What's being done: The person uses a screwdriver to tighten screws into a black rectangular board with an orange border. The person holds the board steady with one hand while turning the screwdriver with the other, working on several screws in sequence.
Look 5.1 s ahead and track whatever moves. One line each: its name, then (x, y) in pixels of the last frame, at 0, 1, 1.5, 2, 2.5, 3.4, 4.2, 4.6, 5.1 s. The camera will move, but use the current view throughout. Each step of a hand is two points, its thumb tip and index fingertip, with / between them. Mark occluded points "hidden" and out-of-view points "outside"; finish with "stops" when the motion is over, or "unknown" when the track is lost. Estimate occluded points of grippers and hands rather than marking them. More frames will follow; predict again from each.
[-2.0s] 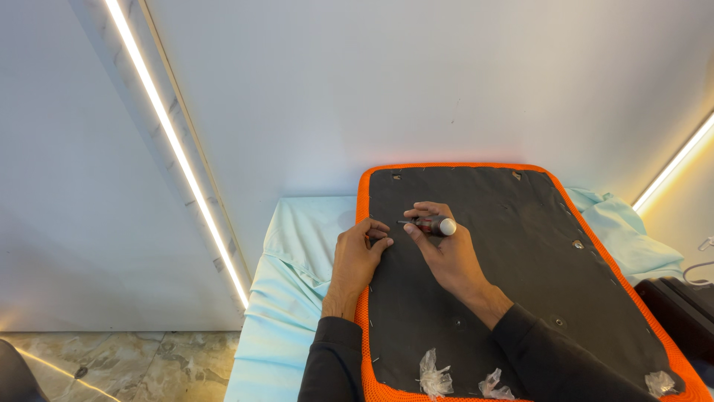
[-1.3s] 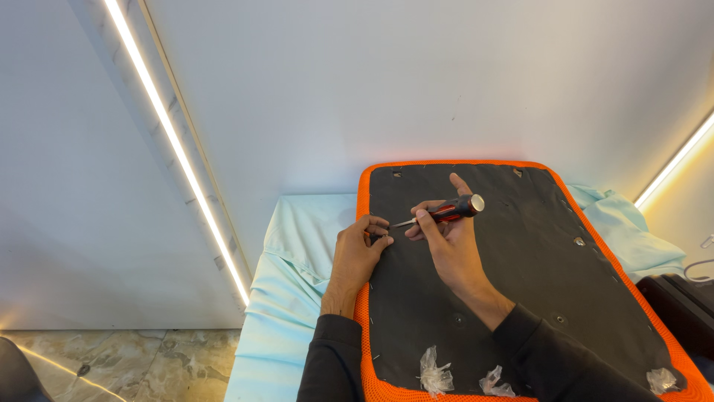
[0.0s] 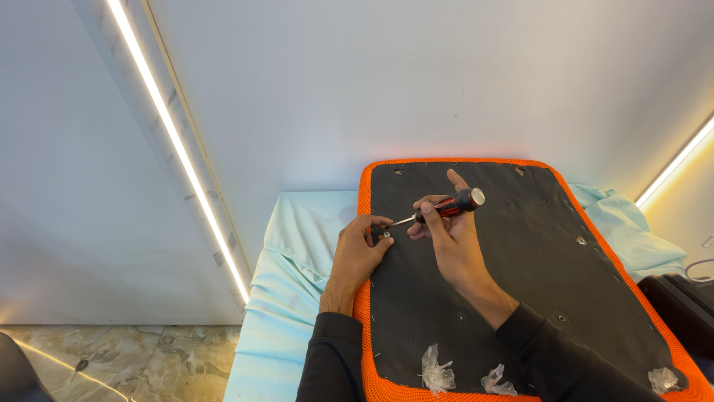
red and black screwdriver: (442, 209) (422, 194) (421, 192) (418, 197) (425, 196) (413, 198) (416, 198) (423, 196) (456, 208)
right hand: (428, 204)/(451, 173) (416, 202)/(423, 182) (413, 203)/(418, 177) (409, 209)/(414, 177) (420, 205)/(461, 158) (406, 210)/(428, 169) (414, 205)/(435, 163) (419, 203)/(447, 161) (466, 199)/(501, 187)

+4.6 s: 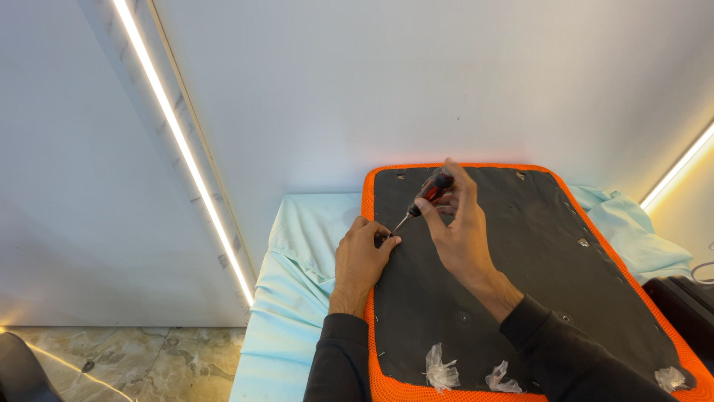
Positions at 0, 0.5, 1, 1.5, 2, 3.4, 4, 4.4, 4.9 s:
red and black screwdriver: (426, 197) (459, 210) (447, 201) (441, 199) (433, 201) (418, 200) (504, 173) (560, 174) (624, 191)
left hand: (399, 239)/(387, 234) (395, 239)/(393, 238) (393, 243)/(390, 233) (397, 243)/(391, 234) (396, 239)/(396, 229) (392, 240)/(393, 229) (450, 248)/(437, 218) (526, 263)/(519, 235) (551, 264)/(557, 234)
right hand: (422, 204)/(449, 162) (469, 201)/(504, 189) (455, 195)/(489, 165) (446, 199)/(477, 165) (435, 206)/(459, 170) (415, 205)/(431, 168) (497, 174)/(533, 135) (548, 175)/(592, 142) (612, 188)/(669, 164)

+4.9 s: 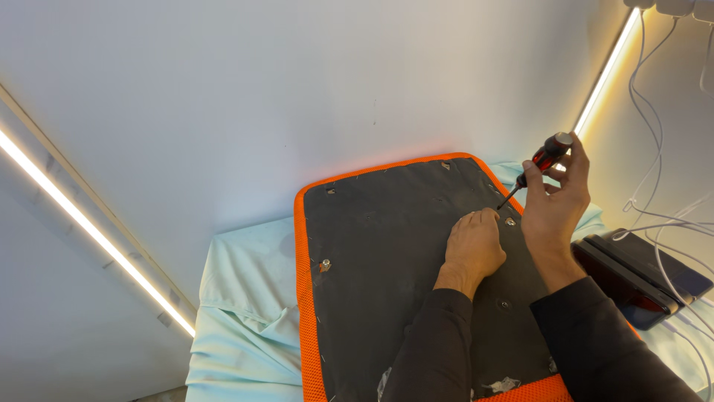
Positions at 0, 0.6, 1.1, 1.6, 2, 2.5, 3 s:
red and black screwdriver: (538, 166) (552, 178) (547, 177) (545, 172) (548, 171) (551, 172) (542, 171)
left hand: (494, 245)/(493, 216) (506, 248)/(503, 204) (504, 249)/(505, 210) (504, 249)/(508, 226) (503, 246)/(505, 217) (505, 248)/(504, 207) (503, 247)/(506, 210)
right hand: (527, 165)/(568, 134) (544, 175)/(587, 148) (537, 179)/(577, 153) (530, 180)/(556, 167) (532, 181)/(550, 170) (534, 185)/(554, 174) (529, 184)/(547, 170)

